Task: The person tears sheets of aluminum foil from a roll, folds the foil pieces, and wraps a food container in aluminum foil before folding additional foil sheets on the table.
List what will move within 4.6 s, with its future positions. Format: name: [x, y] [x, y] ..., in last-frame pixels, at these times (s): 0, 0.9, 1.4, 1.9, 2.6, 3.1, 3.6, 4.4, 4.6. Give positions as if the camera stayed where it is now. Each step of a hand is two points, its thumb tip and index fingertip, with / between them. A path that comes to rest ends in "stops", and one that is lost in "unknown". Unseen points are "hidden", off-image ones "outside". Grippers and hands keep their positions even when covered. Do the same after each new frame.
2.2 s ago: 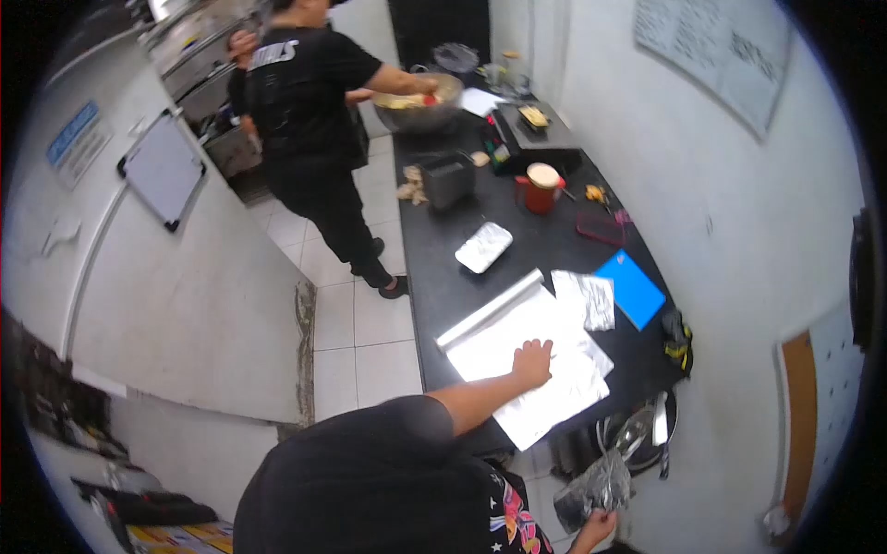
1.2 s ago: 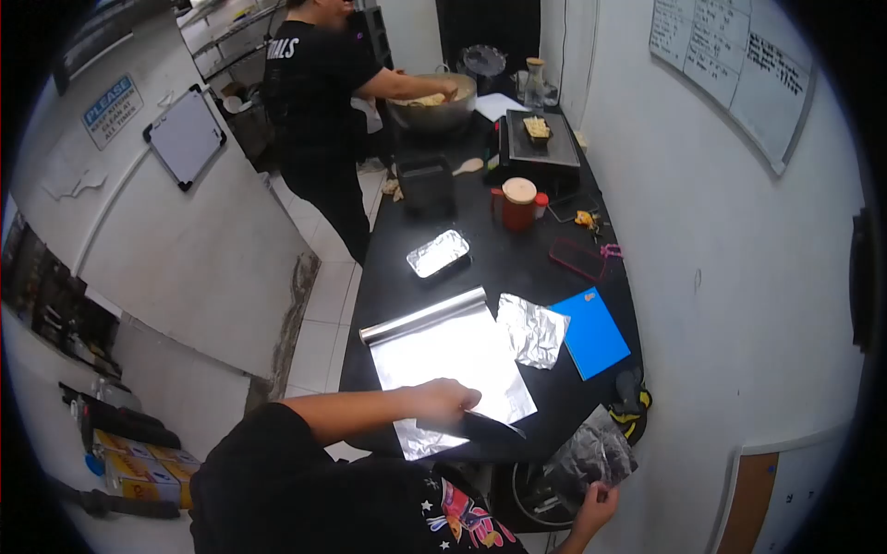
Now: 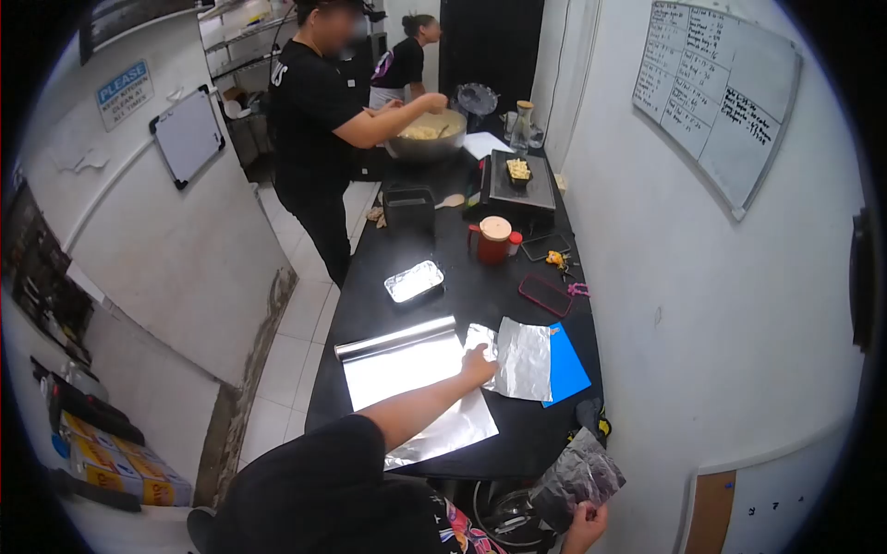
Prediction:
crinkled foil piece: [578, 478] [468, 440] [414, 409] [401, 421] [402, 417] [402, 413] [400, 410] [507, 365] [536, 362]
smooth foil piece: [523, 360] [503, 352] stops
left hand: [495, 362]/[485, 345] [347, 398]/[349, 396] [355, 413]/[365, 418] [367, 435]/[354, 415] [343, 403]/[345, 388] stops
right hand: [581, 504]/[586, 505] [488, 460]/[496, 446] [425, 411]/[439, 392] [412, 410]/[420, 391] [419, 410]/[424, 391] [412, 411]/[421, 396] [412, 411]/[420, 393] [525, 380]/[542, 360] [555, 374]/[568, 358]

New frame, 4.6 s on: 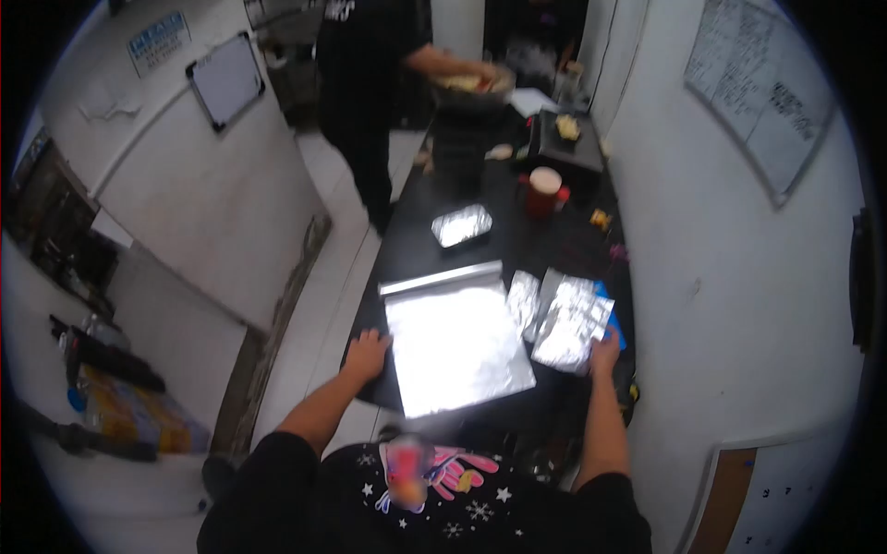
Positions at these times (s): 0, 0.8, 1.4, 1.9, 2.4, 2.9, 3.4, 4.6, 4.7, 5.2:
large foil sheet: [457, 346] [457, 346] [457, 346] [450, 334] [445, 343] [443, 362] stops
left hand: [378, 351]/[387, 338] [378, 347]/[386, 334] [372, 351]/[378, 335] [406, 416]/[418, 398] [400, 419]/[400, 415] [375, 406]/[383, 383] [378, 376]/[379, 369] [389, 376]/[400, 370] [388, 380]/[398, 377] [380, 390]/[391, 388]
right hand: [592, 340]/[605, 326] [455, 282]/[447, 262] [454, 265]/[450, 248] [463, 373]/[457, 340] [472, 400]/[465, 392] [475, 424]/[469, 422] [476, 426]/[467, 422] [484, 418]/[484, 418] [488, 423]/[487, 420] [516, 386]/[498, 366]

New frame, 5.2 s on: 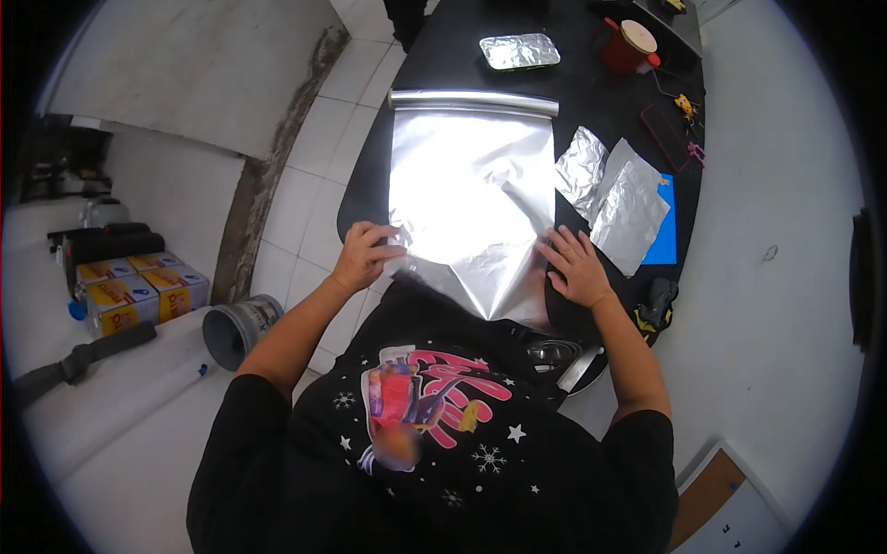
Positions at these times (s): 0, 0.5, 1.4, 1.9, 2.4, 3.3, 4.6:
large foil sheet: [471, 229] [471, 236] [474, 183] [471, 191] [467, 196] [474, 218] [474, 215]
left hand: [387, 252]/[402, 251] [383, 253]/[392, 242] [396, 211]/[390, 224] [394, 225]/[392, 228] [389, 240]/[385, 244] [398, 244]/[395, 248] [396, 257]/[391, 251]
right hand: [555, 274]/[541, 245] [545, 288]/[548, 249] [544, 235]/[543, 238] [547, 242]/[547, 247] [548, 257]/[545, 257] [548, 259]/[546, 271] [440, 256]/[433, 229]

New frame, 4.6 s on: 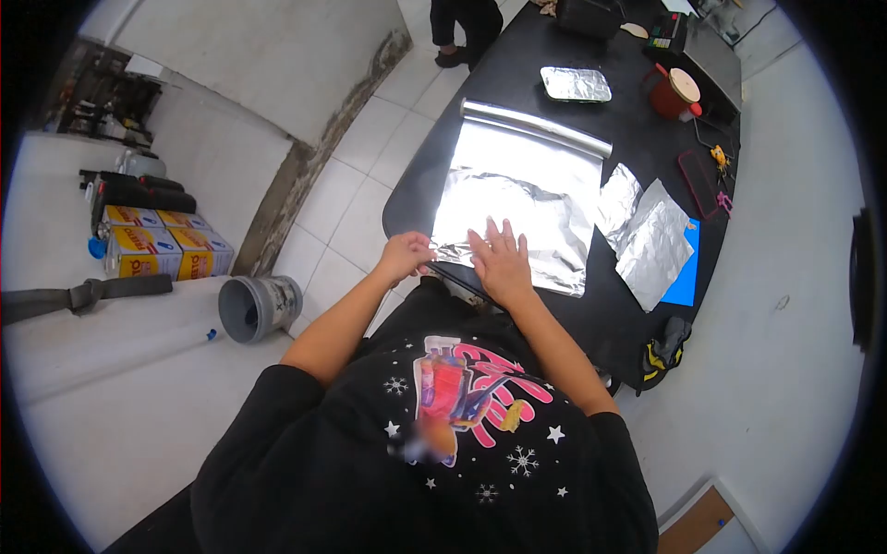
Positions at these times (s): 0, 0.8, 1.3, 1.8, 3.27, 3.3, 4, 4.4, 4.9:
left hand: [434, 255]/[430, 248] [433, 254]/[426, 244] [448, 234]/[458, 218] [428, 256]/[457, 215] [444, 252]/[457, 215] [445, 251]/[457, 216] [437, 277]/[451, 255] [422, 252]/[426, 258] [431, 276]/[452, 265]
right hand: [477, 259]/[475, 233] [468, 265]/[471, 240] [469, 268]/[469, 241] [463, 276]/[466, 243] [516, 304]/[540, 286] [510, 305]/[532, 285] [522, 291]/[544, 284] stops

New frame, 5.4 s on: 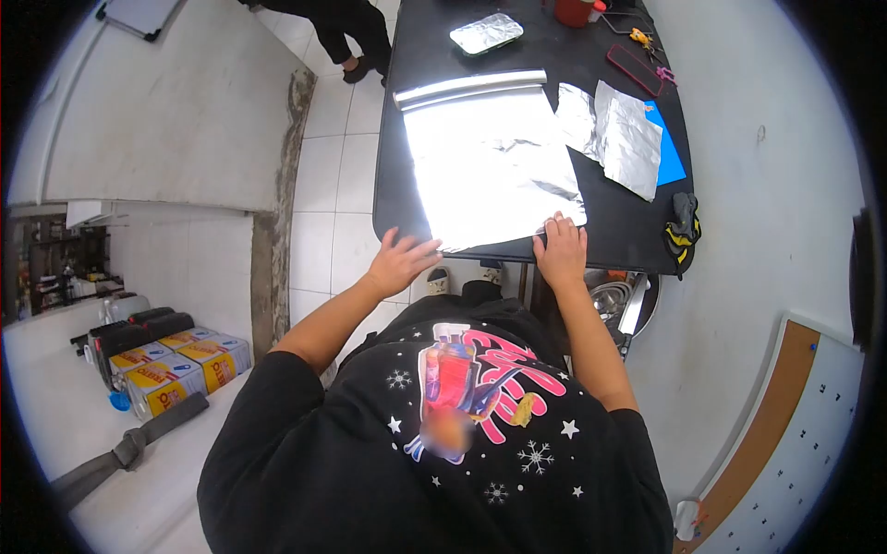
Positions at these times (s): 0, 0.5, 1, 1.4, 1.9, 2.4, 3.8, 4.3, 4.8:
left hand: [422, 266]/[437, 255] [434, 274]/[456, 253] [420, 281]/[438, 254] [418, 282]/[442, 261] [430, 273]/[452, 258] [425, 278]/[444, 259] [420, 209]/[426, 189] [466, 170]/[458, 147] [474, 178]/[464, 160]

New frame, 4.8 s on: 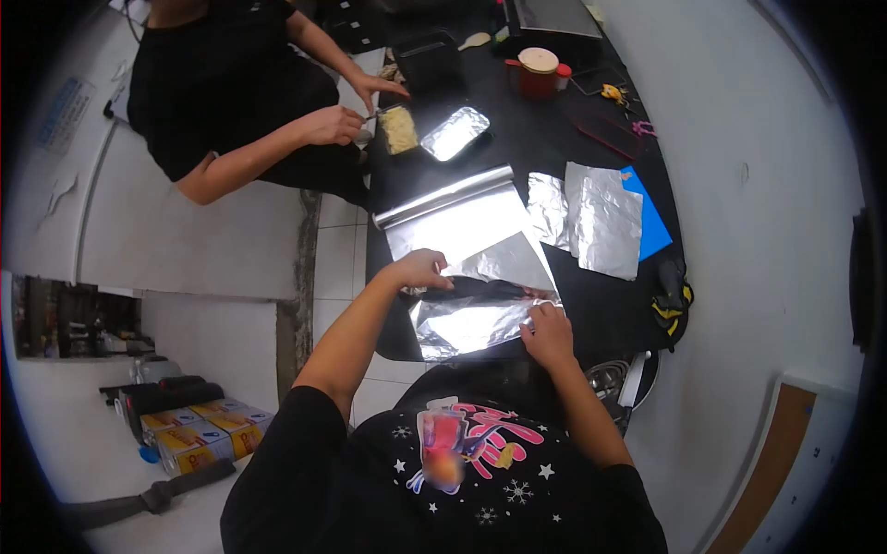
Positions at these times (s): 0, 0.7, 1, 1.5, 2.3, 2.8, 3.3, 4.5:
large foil sheet: [481, 294] [493, 340] [513, 370] [516, 378] [519, 380] [516, 374] stops
left hand: [448, 289]/[441, 270] [483, 389]/[519, 364] [512, 345]/[522, 341] [558, 306]/[547, 296] [568, 315]/[549, 300] [563, 316]/[553, 304] [564, 317]/[550, 304] [536, 317]/[548, 306]
right hand: [524, 328]/[531, 314] [536, 341]/[553, 340] [568, 374]/[570, 370] [561, 399]/[564, 393] [571, 399]/[561, 397] [581, 394]/[576, 390] [566, 403]/[560, 399] [554, 408]/[539, 409]

